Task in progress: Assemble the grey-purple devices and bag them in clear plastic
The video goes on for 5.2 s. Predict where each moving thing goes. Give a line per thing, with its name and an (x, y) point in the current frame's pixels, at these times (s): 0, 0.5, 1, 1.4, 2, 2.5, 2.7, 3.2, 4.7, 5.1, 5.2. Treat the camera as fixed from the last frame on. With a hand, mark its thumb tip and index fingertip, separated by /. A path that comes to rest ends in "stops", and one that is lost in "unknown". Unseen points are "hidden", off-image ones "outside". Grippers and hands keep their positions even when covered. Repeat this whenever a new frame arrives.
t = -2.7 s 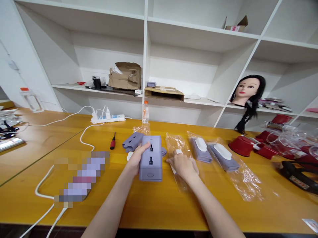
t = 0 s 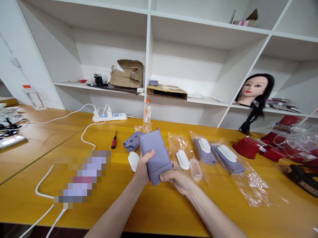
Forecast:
grey-purple device housing with keyhole slots: (155, 150) (152, 149) (157, 147) (149, 148) (131, 142) (145, 148) (140, 145) (149, 147) (144, 146) (146, 147) (146, 147)
grey-purple device end cap: (161, 175) (159, 172) (163, 171) (158, 165) (181, 145) (171, 158) stops
left hand: (154, 149)/(161, 145) (148, 145)/(160, 144) (153, 147)/(153, 140) (154, 147)/(154, 143) (138, 138)/(135, 135) (143, 140)/(148, 140) (137, 138)/(144, 139) (146, 142)/(146, 139) (135, 141)/(146, 138) (137, 142)/(148, 140) (138, 142)/(149, 141)
right hand: (160, 179)/(159, 171) (159, 182)/(159, 171) (163, 171)/(160, 162) (152, 174)/(157, 150) (173, 147)/(183, 139) (169, 145)/(177, 145) (174, 143)/(176, 144) (176, 144)/(174, 145) (182, 147)/(184, 145) (167, 160)/(176, 147) (168, 160)/(176, 147)

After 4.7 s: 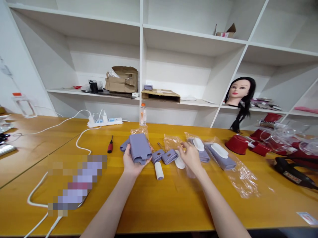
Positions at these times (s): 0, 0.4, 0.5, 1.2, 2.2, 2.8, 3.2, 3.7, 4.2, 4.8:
grey-purple device end cap: (169, 156) (166, 156) (167, 156) (168, 149) (159, 161) (163, 159) (164, 158) (163, 158) (161, 161) (161, 157)
left hand: (131, 143)/(142, 140) (133, 144)/(144, 142) (134, 144)/(145, 142) (128, 145)/(138, 140) (133, 149)/(137, 141) (146, 150)/(150, 145) (147, 151)/(147, 146) (148, 151)/(151, 145) (150, 154)/(153, 148) (148, 154)/(150, 143)
right hand: (177, 147)/(178, 145) (163, 160)/(171, 148) (164, 160)/(171, 148) (167, 156)/(173, 138) (159, 169)/(163, 145) (162, 167)/(165, 146) (163, 166)/(166, 146) (161, 167)/(166, 146) (157, 169)/(164, 147) (157, 164)/(168, 140)

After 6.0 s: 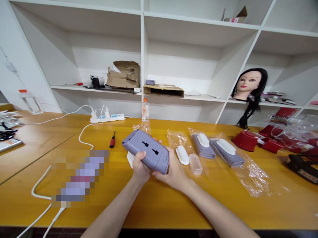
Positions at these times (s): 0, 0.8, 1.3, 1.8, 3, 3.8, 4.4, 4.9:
grey-purple device end cap: (163, 161) (163, 157) (166, 158) (166, 161) (163, 164) (160, 168) (160, 172) (156, 174)
left hand: (146, 151)/(150, 138) (144, 140)/(147, 136) (148, 144)/(149, 138) (149, 143)/(150, 135) (149, 144)/(147, 134) (144, 151)/(151, 133) (153, 151)/(156, 137) (140, 141)/(150, 135)
right hand: (155, 172)/(162, 149) (154, 170)/(167, 144) (158, 169)/(169, 148) (163, 165)/(162, 155) (158, 169)/(159, 157) (157, 173)/(155, 158) (158, 181)/(157, 169) (157, 190)/(152, 172)

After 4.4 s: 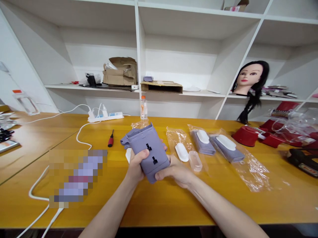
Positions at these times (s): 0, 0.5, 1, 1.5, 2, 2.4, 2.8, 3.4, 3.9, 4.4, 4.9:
grey-purple device housing with keyhole slots: (149, 149) (142, 144) (139, 142) (144, 143) (145, 144) (139, 143) (143, 144) (144, 144) (146, 145) (146, 145) (142, 143)
grey-purple device end cap: (158, 171) (154, 173) (157, 166) (161, 167) (161, 170) (163, 162) (163, 164) (164, 165) (164, 166) (164, 165) (165, 162)
left hand: (150, 150)/(154, 135) (137, 139)/(148, 133) (136, 139)/(143, 129) (144, 142)/(148, 131) (144, 144)/(151, 133) (138, 142)/(143, 131) (141, 143)/(147, 132) (144, 143)/(148, 132) (146, 145)/(151, 134) (147, 145)/(151, 133) (143, 143)/(146, 133)
right hand: (156, 180)/(155, 167) (155, 190)/(150, 171) (156, 178)/(156, 158) (159, 177)/(157, 158) (161, 178)/(156, 160) (163, 177)/(160, 155) (162, 178)/(161, 157) (163, 175)/(159, 154) (164, 174)/(159, 155) (164, 172)/(158, 155) (164, 170)/(162, 154)

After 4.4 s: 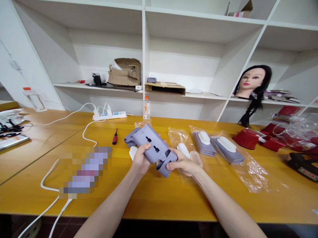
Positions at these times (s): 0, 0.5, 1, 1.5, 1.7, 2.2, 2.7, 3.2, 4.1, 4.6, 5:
grey-purple device end cap: (167, 163) (168, 160) (167, 160) (165, 162) (168, 161) (169, 161) (168, 162) (168, 161) (166, 155) (165, 157) (163, 158)
right hand: (167, 169)/(162, 153) (167, 167)/(165, 152) (166, 171)/(165, 153) (166, 171)/(162, 154) (168, 169)/(164, 150) (169, 167)/(165, 149) (169, 167)/(163, 152) (168, 165)/(165, 150) (159, 166)/(166, 144) (157, 167)/(165, 141) (157, 167)/(165, 143)

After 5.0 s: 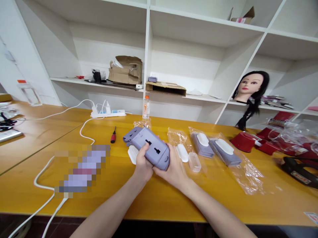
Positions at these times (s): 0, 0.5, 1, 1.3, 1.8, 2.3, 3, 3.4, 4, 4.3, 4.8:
grey-purple device housing with keyhole slots: (150, 144) (149, 143) (150, 146) (150, 144) (152, 139) (146, 144) (144, 143) (143, 143) (143, 143) (148, 141) (148, 141)
grey-purple device end cap: (163, 159) (164, 158) (166, 159) (165, 157) (169, 149) (163, 157) (162, 157) (164, 157) (165, 156) (167, 153) (164, 157)
left hand: (148, 142)/(154, 137) (147, 141)/(155, 136) (152, 147)/(155, 139) (151, 145)/(154, 135) (149, 139)/(149, 134) (147, 144)/(148, 134) (143, 141)/(146, 131) (143, 141)/(146, 131) (143, 140)/(147, 131) (139, 137)/(145, 130) (140, 136)/(142, 132)
right hand: (156, 168)/(165, 143) (156, 167)/(166, 141) (158, 168)/(166, 143) (157, 167)/(166, 141) (164, 157)/(164, 146) (153, 171)/(167, 141) (156, 168)/(164, 147) (156, 167)/(165, 146) (158, 168)/(167, 145) (160, 164)/(169, 139) (162, 164)/(165, 142)

